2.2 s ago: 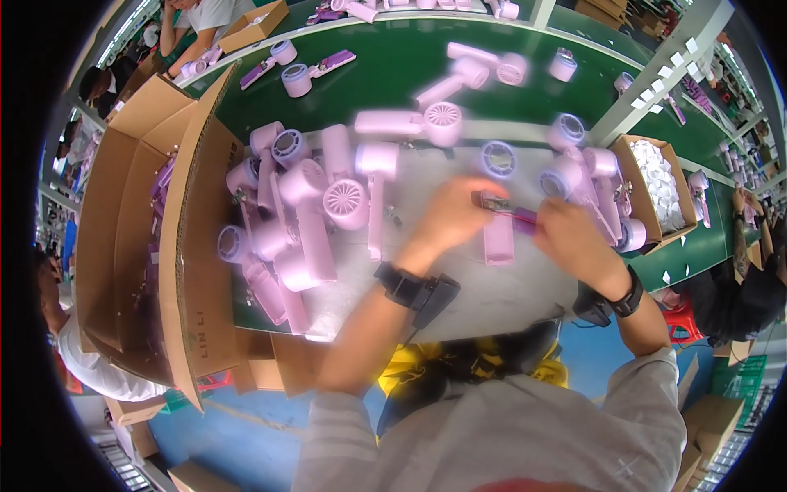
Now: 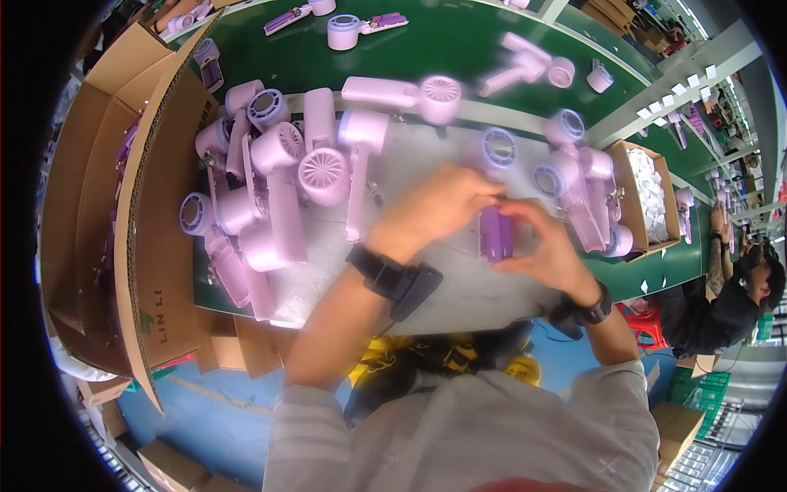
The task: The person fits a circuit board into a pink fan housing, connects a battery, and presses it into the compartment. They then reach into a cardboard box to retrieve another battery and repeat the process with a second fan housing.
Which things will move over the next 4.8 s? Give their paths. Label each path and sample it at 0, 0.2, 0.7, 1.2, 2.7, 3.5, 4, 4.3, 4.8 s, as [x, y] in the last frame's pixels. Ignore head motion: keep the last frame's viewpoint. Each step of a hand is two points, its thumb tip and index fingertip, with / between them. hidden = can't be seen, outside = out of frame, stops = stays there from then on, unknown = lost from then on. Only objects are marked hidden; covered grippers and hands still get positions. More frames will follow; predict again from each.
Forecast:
pink fan housing: [497, 194] [497, 193] [497, 191] [506, 197] [503, 41] [503, 41] hidden hidden hidden
purple battery pack: [496, 232] [496, 230] [496, 224] [505, 231] [494, 52] [494, 52] hidden hidden hidden
pink fan housing: [568, 200] [568, 200] [568, 200] [568, 200] [527, 155] [508, 208] [575, 181] [567, 184] [559, 187]
left hand: [489, 200]/[502, 186] [486, 198]/[503, 186] [486, 204]/[502, 185] [483, 224]/[494, 183] [503, 174]/[496, 147] [528, 171]/[515, 153] [610, 161]/[606, 144] [566, 151]/[562, 137] [565, 157]/[569, 153]
right hand: [499, 270]/[499, 210] [495, 268]/[497, 218] [494, 261]/[498, 219] [486, 261]/[485, 203] [535, 192]/[550, 184] [390, 230]/[370, 207] [118, 262]/[118, 233] [153, 233]/[162, 233] [171, 298]/[169, 287]

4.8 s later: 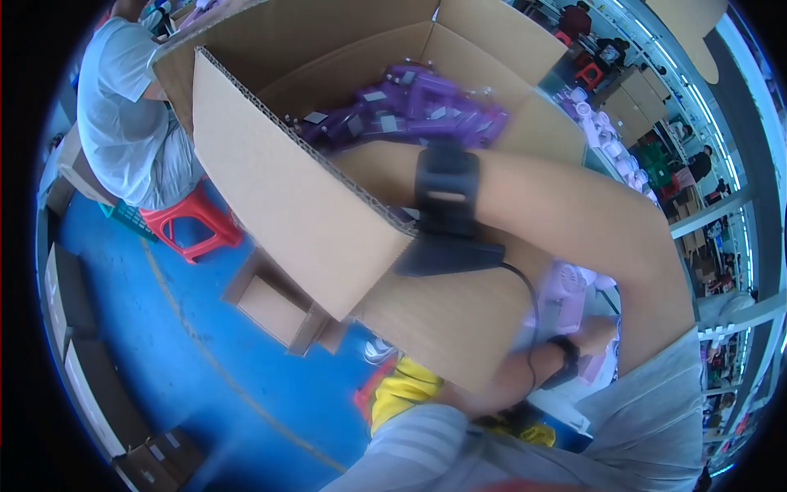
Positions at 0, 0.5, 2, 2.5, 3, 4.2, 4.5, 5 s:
pink fan housing: [600, 351] [595, 354] [589, 358] [594, 354] [592, 354] [573, 352] stops
bunch of purple battery packs: hidden hidden hidden hidden [655, 174] [600, 297] [586, 303] [587, 304]
left hand: [613, 334]/[615, 333] [610, 340]/[612, 335] [600, 341]/[604, 332] [597, 348]/[601, 340] [595, 343]/[602, 334] [564, 350]/[574, 340] [563, 349]/[575, 338] [569, 346]/[575, 334]
right hand: [297, 219]/[289, 203] [317, 256]/[301, 218] [319, 287]/[303, 248] [333, 272]/[322, 233] [648, 168]/[617, 120] [581, 272]/[578, 272] [566, 283]/[563, 270] [572, 289]/[571, 279]

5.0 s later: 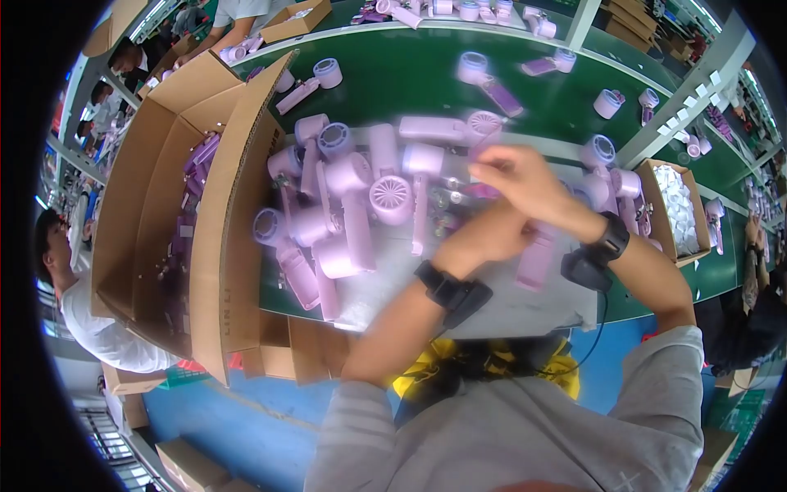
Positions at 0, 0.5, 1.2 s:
pink fan housing: [541, 240] [539, 237] [526, 234]
purple battery pack: [484, 184] [544, 152] [573, 204]
left hand: [535, 233]/[537, 215] [526, 241]/[516, 233] [517, 245]/[508, 235]
right hand: [474, 179]/[473, 168] [541, 171]/[545, 153] [553, 208]/[584, 172]

